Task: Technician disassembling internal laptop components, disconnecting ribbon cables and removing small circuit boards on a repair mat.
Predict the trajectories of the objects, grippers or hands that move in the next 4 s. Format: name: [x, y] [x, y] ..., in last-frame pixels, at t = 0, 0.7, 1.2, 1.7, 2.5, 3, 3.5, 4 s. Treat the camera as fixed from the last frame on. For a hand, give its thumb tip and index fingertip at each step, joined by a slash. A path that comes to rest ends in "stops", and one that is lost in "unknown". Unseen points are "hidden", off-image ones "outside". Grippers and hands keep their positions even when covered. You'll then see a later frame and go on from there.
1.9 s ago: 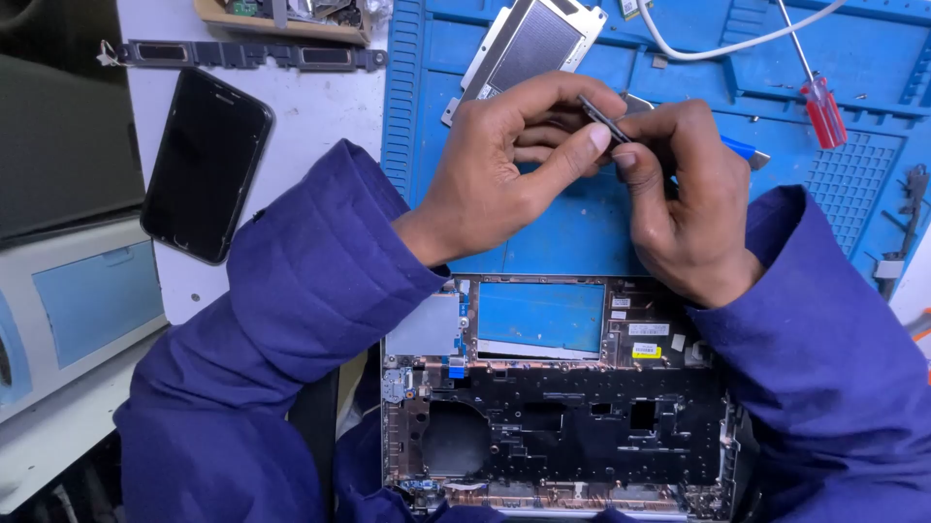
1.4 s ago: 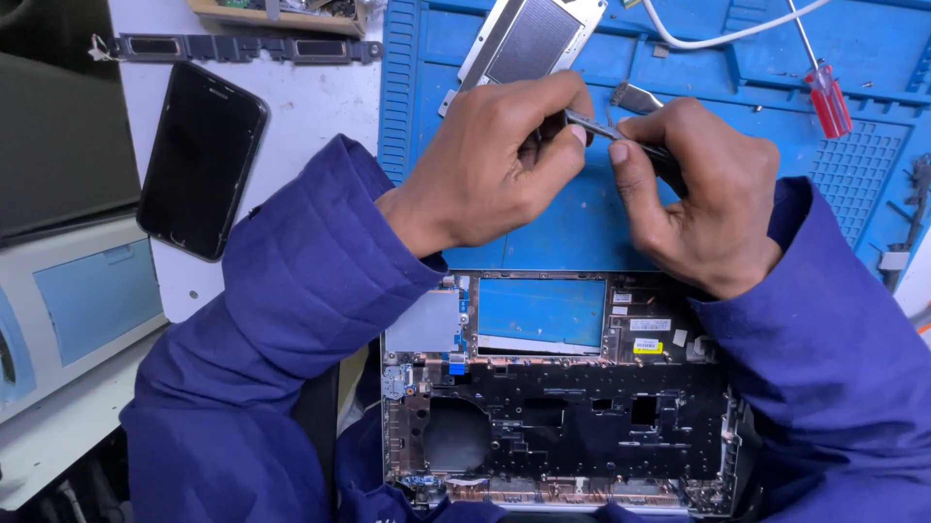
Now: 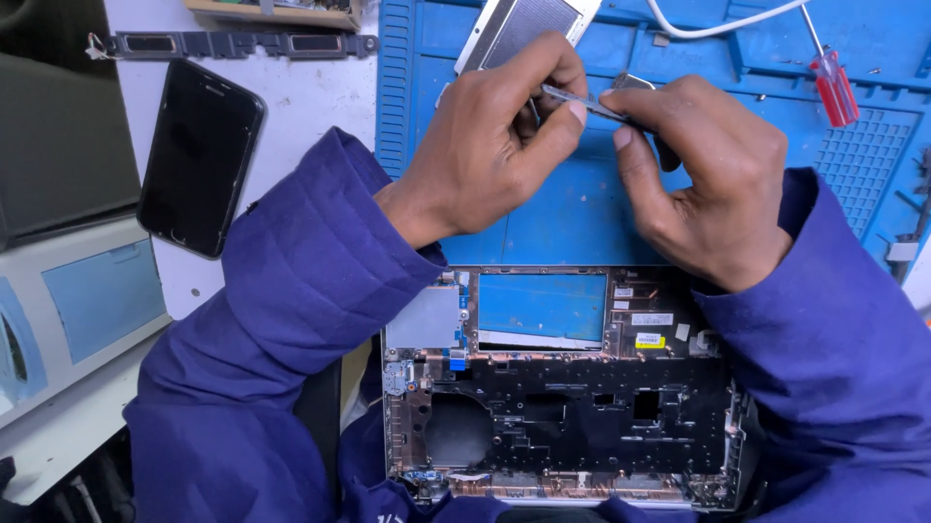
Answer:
narrow metal touchpad button strip with ribbon cable: [602, 110] [612, 123] [610, 133] [601, 137] [568, 192] [574, 205] [559, 207] [616, 159]
laptop touchpad with metal frame: [527, 29] [527, 29] [527, 29] [527, 29] [526, 52] [521, 50] [531, 67] [537, 100]
left hand: [587, 111]/[577, 118] [588, 129]/[597, 120] [574, 144]/[586, 132] [572, 151]/[574, 149] [491, 12]/[487, 17] [527, 50]/[462, 20] [533, 50]/[509, 28] [572, 58]/[554, 74]
right hand: [626, 122]/[609, 104] [629, 127]/[622, 114] [621, 134]/[617, 128] [617, 140]/[614, 136] [590, 195]/[573, 175] [590, 202]/[574, 182] [554, 211]/[576, 188] [628, 143]/[626, 158]

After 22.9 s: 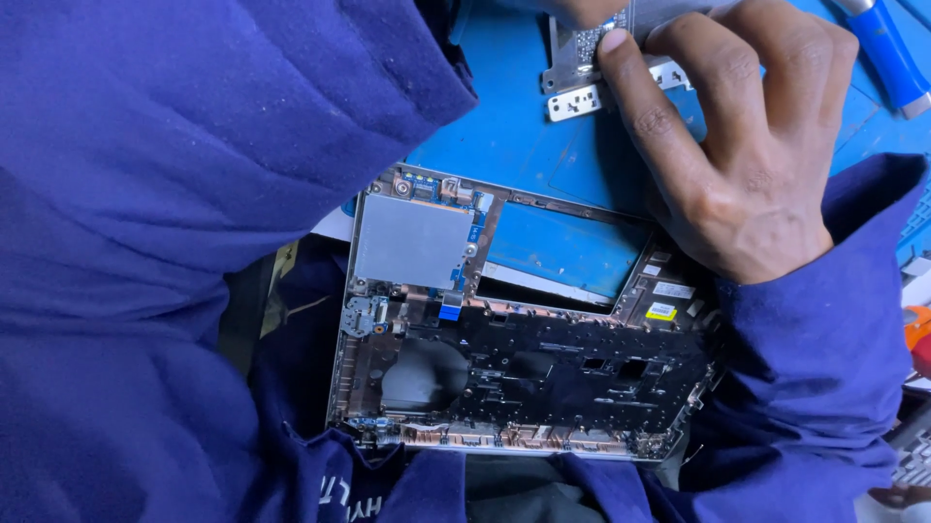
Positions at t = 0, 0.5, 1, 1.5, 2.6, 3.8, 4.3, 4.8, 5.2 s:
narrow metal touchpad button strip with ribbon cable: [611, 94] [646, 91] [690, 86] [626, 80] [704, 422] [626, 387] [607, 323] [587, 299] [587, 325]
laptop touchpad with metal frame: [640, 20] [676, 4] outside outside [725, 362] [559, 410] [583, 376] [563, 346] [563, 369]
right hand: [632, 38]/[622, 34] [830, 91]/[769, 52] outside [868, 36]/outside [700, 402]/[703, 326] [600, 431]/[674, 326] [620, 337]/[625, 233] [603, 320]/[612, 257] [605, 337]/[613, 284]

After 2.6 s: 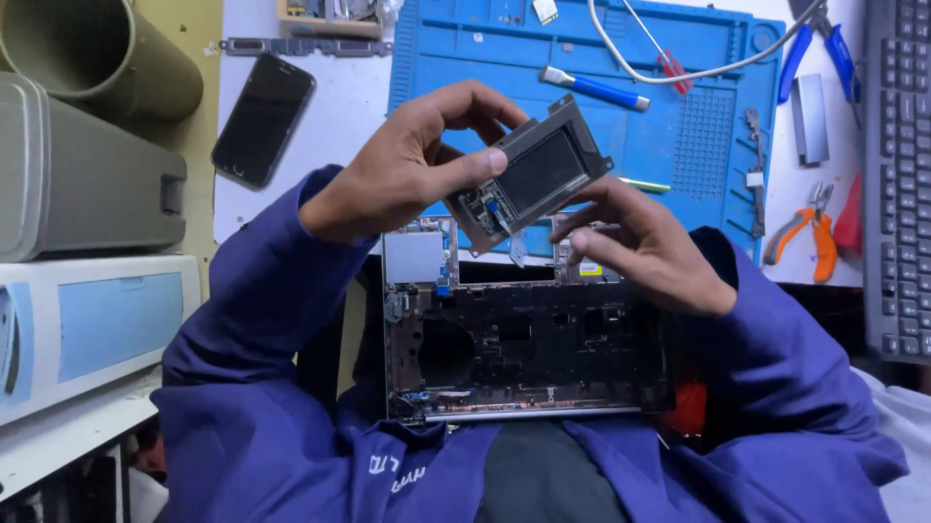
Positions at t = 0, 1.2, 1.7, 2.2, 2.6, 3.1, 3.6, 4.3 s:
narrow metal touchpad button strip with ribbon cable: [550, 218] [544, 257] [519, 227] [527, 243] [520, 244] [496, 228] [493, 222] [498, 208]
laptop touchpad with metal frame: [528, 174] [514, 289] [519, 263] [522, 275] [515, 273] [496, 256] [492, 252] [503, 242]
left hand: [506, 159]/[525, 130] [510, 312]/[496, 240] [478, 304]/[477, 234] [505, 312]/[493, 236] [481, 271]/[486, 220] [456, 237]/[465, 222] [452, 229]/[458, 209] [463, 225]/[464, 203]
right hand: [575, 237]/[558, 200] [552, 304]/[562, 220] [541, 244]/[522, 191] [540, 252]/[531, 215] [541, 256]/[534, 226] [530, 290]/[539, 208] [506, 270]/[502, 261] [514, 247]/[533, 264]

